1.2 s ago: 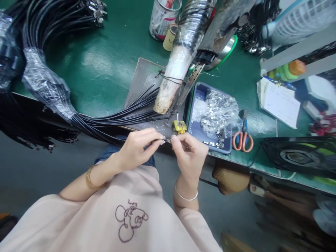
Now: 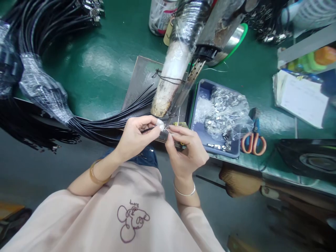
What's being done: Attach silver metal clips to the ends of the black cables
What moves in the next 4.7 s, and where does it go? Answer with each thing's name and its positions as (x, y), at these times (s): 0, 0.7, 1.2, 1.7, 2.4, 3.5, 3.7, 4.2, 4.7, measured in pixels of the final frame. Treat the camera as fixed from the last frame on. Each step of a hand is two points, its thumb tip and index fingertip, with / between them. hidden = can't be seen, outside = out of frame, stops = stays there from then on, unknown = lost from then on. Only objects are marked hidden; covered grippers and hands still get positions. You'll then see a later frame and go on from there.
black cable: (149, 128) (151, 157) hidden hidden hidden hidden hidden hidden hidden
black cable: hidden hidden (147, 120) (146, 167) (140, 143) (149, 142) (149, 145) (145, 141) (146, 138)
silver metal clip: (165, 129) (161, 163) hidden hidden hidden hidden hidden hidden hidden
silver metal clip: hidden hidden hidden (218, 134) (168, 144) (163, 137) (166, 140) (162, 141) (164, 138)
left hand: (162, 128)/(163, 131) (153, 161)/(153, 168) (149, 126)/(152, 128) (156, 171)/(156, 180) (160, 146)/(155, 145) (160, 139)/(160, 147) (161, 141)/(161, 149) (161, 144)/(159, 144) (162, 143)/(162, 145)

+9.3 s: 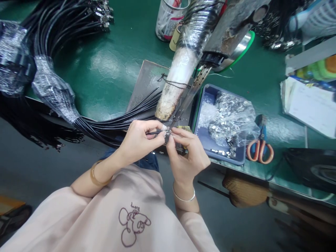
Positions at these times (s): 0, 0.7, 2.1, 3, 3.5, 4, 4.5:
black cable: (154, 132) (153, 134) (144, 150) (149, 145) (149, 140) (153, 144) (156, 150)
silver metal clip: (168, 134) (168, 137) (163, 156) (167, 151) (165, 142) (166, 143) (168, 143)
small silver metal terminal: hidden hidden hidden hidden (221, 137) (173, 141) (172, 141)
left hand: (165, 134)/(167, 137) (164, 136)/(166, 140) (165, 162)/(158, 158) (176, 156)/(159, 153) (165, 144)/(162, 147) (162, 143)/(158, 150) (163, 143)/(159, 154)
right hand: (169, 136)/(169, 139) (169, 138)/(170, 142) (199, 130)/(200, 134) (200, 140)/(203, 143) (219, 133)/(220, 139) (173, 143)/(167, 147) (172, 142)/(168, 146)

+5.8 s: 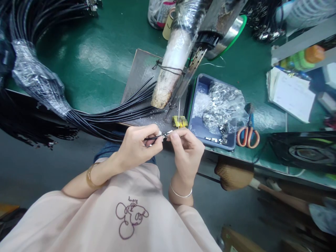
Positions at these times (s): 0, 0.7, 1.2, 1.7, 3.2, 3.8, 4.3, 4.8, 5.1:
black cable: (151, 138) (147, 132) (148, 125) (147, 121) (148, 123) (149, 125) (144, 149) hidden hidden
black cable: hidden hidden hidden hidden hidden hidden hidden (148, 113) (143, 134)
silver metal clip: (165, 136) (164, 132) (164, 126) (164, 121) (166, 122) (165, 124) (158, 150) hidden hidden
small silver metal terminal: (170, 132) (169, 132) (166, 125) (167, 120) (168, 120) (167, 122) hidden hidden hidden
left hand: (158, 137)/(152, 146) (162, 137)/(162, 138) (161, 127)/(160, 132) (163, 122)/(161, 125) (162, 121)/(162, 127) (162, 124)/(162, 130) (157, 151)/(155, 157) (148, 114)/(150, 118) (153, 134)/(154, 138)
right hand: (171, 132)/(168, 140) (198, 136)/(203, 130) (167, 132)/(166, 134) (168, 127)/(167, 127) (168, 126)/(167, 127) (167, 128)/(167, 130) (226, 153)/(237, 145) (218, 125)/(218, 129) (217, 130)/(220, 132)

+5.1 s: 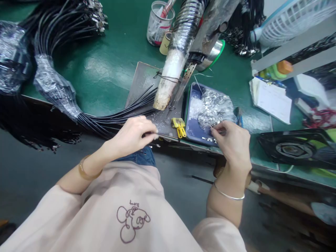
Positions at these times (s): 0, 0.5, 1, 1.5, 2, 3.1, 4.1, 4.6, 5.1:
black cable: (147, 134) (139, 133) (150, 127) (152, 129) (151, 131) (149, 133) (152, 135) (153, 132) (153, 125)
silver metal clip: hidden (214, 131) (202, 138) (167, 128) (167, 130) (164, 133) (166, 133) (168, 133) (167, 125)
left hand: (155, 133)/(156, 137) (156, 138)/(151, 137) (166, 133)/(164, 131) (167, 131)/(163, 132) (165, 132)/(163, 136) (165, 135)/(160, 142) (164, 139)/(159, 141) (164, 136)/(161, 139) (166, 127)/(166, 130)
right hand: (212, 131)/(215, 132) (212, 135)/(214, 136) (197, 134)/(204, 141) (169, 133)/(169, 133) (168, 131)/(167, 131) (165, 134)/(163, 133) (166, 138)/(166, 137) (173, 136)/(174, 133) (169, 131)/(170, 131)

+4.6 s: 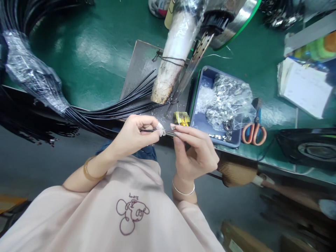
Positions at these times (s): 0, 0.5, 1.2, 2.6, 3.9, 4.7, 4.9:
black cable: (149, 130) (149, 122) (151, 117) (150, 119) (150, 117) (147, 126) (148, 121)
silver metal clip: (166, 132) (166, 122) (167, 117) (166, 119) (165, 119) (167, 123) (165, 123)
left hand: (162, 136)/(158, 139) (164, 124)/(165, 129) (165, 119)/(166, 120) (162, 124)/(160, 125) (164, 121)/(164, 121) (164, 127)/(165, 131) (164, 123)/(165, 126)
right hand: (172, 135)/(173, 134) (169, 130)/(169, 130) (169, 122)/(166, 124) (198, 137)/(207, 128) (168, 125)/(169, 130) stops

